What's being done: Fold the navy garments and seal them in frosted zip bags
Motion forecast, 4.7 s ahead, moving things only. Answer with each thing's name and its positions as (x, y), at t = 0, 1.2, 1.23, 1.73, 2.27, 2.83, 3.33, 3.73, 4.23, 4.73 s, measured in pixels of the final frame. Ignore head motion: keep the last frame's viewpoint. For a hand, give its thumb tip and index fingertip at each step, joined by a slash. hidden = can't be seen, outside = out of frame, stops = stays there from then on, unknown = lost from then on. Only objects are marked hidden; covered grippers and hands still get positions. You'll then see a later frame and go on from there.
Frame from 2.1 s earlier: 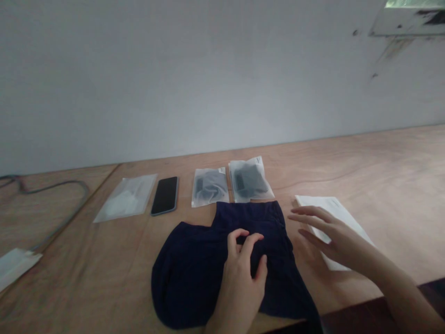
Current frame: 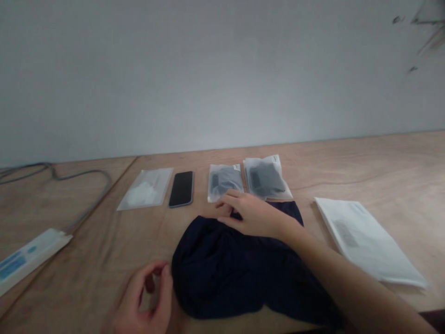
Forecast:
navy garment: (240, 260) (259, 253) (259, 252) (256, 251) (259, 266) (260, 257) stops
frosted zip bag: (268, 177) (268, 177) (268, 177) (268, 177) (268, 177) (268, 177) (268, 177) (265, 176) (294, 244) (298, 243)
left hand: (164, 273)/(164, 267) (229, 223)/(224, 225) (227, 231)/(223, 230) (184, 267)/(192, 261) (216, 279)/(232, 253) (220, 278)/(226, 239) (242, 288)/(257, 274) (239, 289)/(255, 274) (252, 283)/(264, 274) (290, 289)/(286, 302)
right hand: (220, 221)/(217, 214) (298, 224)/(298, 222) (298, 231)/(298, 228) (330, 239)/(325, 234) (298, 271)/(291, 265) (273, 263)/(261, 233) (270, 193)/(265, 176) (278, 184)/(272, 185) (319, 283)/(303, 255) (311, 296)/(294, 292)

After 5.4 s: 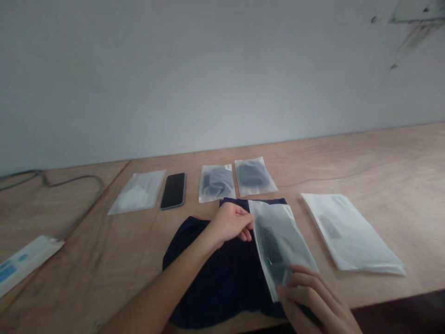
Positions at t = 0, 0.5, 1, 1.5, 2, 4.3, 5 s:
frosted zip bag: (282, 246) (281, 245) (278, 244) (321, 225) (341, 229) (342, 222) (342, 222)
black garment: hidden hidden (257, 247) (287, 240) (289, 255) (231, 251) (240, 250)
left hand: (259, 218)/(255, 223) (245, 244)/(245, 249) (267, 250)/(267, 249) (265, 236)/(256, 246) (263, 255)/(266, 233) unknown
right hand: (291, 293)/(280, 300) (295, 261)/(290, 235) (291, 248)/(281, 225) (343, 236)/(330, 212) (356, 229)/(348, 212) (221, 218)/(224, 212) (307, 249)/(295, 246)

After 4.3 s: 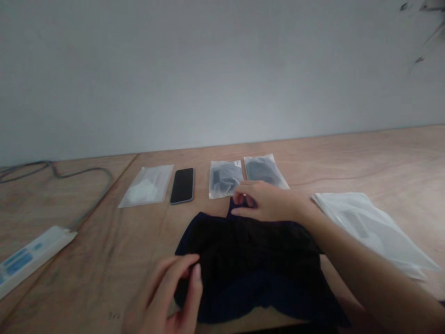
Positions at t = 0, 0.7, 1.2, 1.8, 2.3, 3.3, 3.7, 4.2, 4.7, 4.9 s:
black garment: (254, 249) (261, 248) (255, 241) (264, 241) (273, 261) stops
frosted zip bag: (226, 177) (226, 177) (226, 177) (226, 177) (226, 177) (226, 177) (226, 177) (229, 176) (286, 228) (288, 228)
right hand: (235, 214)/(238, 208) (323, 249)/(310, 245) (300, 199)/(301, 203) (328, 244)/(327, 244) (315, 285)/(317, 287) (291, 282)/(274, 238) (251, 195)/(245, 183) (238, 178)/(236, 176) (311, 247)/(300, 228) (305, 263)/(294, 242)

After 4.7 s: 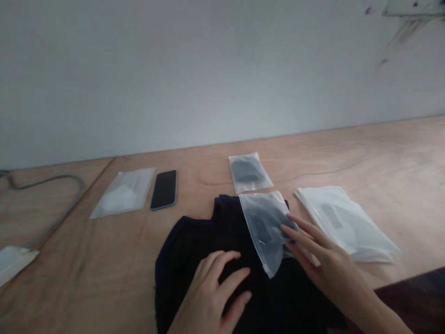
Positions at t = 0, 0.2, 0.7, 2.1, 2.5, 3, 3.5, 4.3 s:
frosted zip bag: (268, 229) (270, 229) (269, 226) (263, 240) (264, 238) (264, 235) (335, 218) (342, 218)
navy garment: hidden hidden hidden hidden (243, 236) (217, 249) (241, 244) (275, 237)
left hand: (239, 291)/(252, 275) (255, 274)/(263, 271) (273, 265)/(264, 274) (251, 239)/(252, 248) (253, 240)/(252, 241) (199, 242)/(196, 238) unknown
right hand: (293, 245)/(282, 227) (287, 262)/(276, 242) (279, 273)/(267, 273) (260, 261)/(254, 225) (261, 257)/(254, 221) (266, 253)/(258, 222) (330, 229)/(322, 206) (297, 223)/(283, 225)

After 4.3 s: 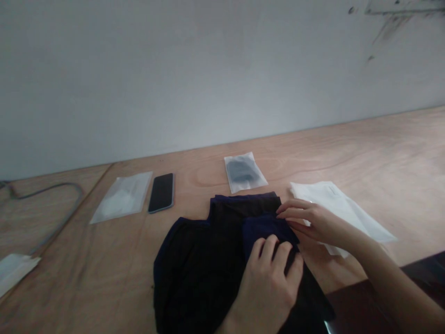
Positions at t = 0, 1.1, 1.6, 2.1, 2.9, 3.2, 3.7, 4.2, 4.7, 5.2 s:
navy garment: (269, 234) (248, 248) (242, 250) (215, 255) (233, 248) (234, 241) (222, 247) (229, 258) (228, 244) (228, 244)
left hand: (296, 268)/(302, 256) (229, 274)/(237, 260) (215, 282)/(218, 276) unknown
right hand: (290, 220)/(277, 222) (238, 219)/(228, 215) (218, 220)/(221, 218) (184, 225)/(193, 222) (283, 207)/(277, 206) (270, 197)/(271, 193) (298, 249)/(300, 249) (277, 273)/(268, 259) (252, 248)/(240, 221) (249, 213)/(244, 194)

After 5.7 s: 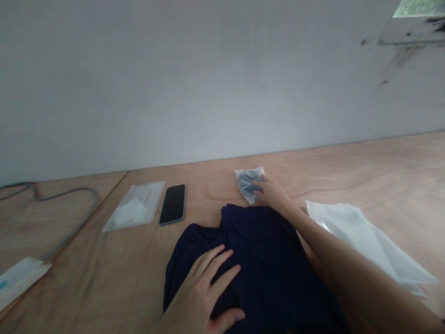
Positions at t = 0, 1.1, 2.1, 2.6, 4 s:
frosted zip bag: (250, 184) (288, 263) (291, 262) (291, 260) (299, 241)
left hand: (241, 312)/(243, 268) (250, 218)/(248, 223) (269, 290)/(272, 301) (259, 251)/(261, 254) (273, 255)/(265, 262)
right hand: (251, 191)/(251, 183) (260, 212)/(258, 214) (258, 205)/(260, 209) (263, 211)/(259, 208) (306, 239)/(291, 224)

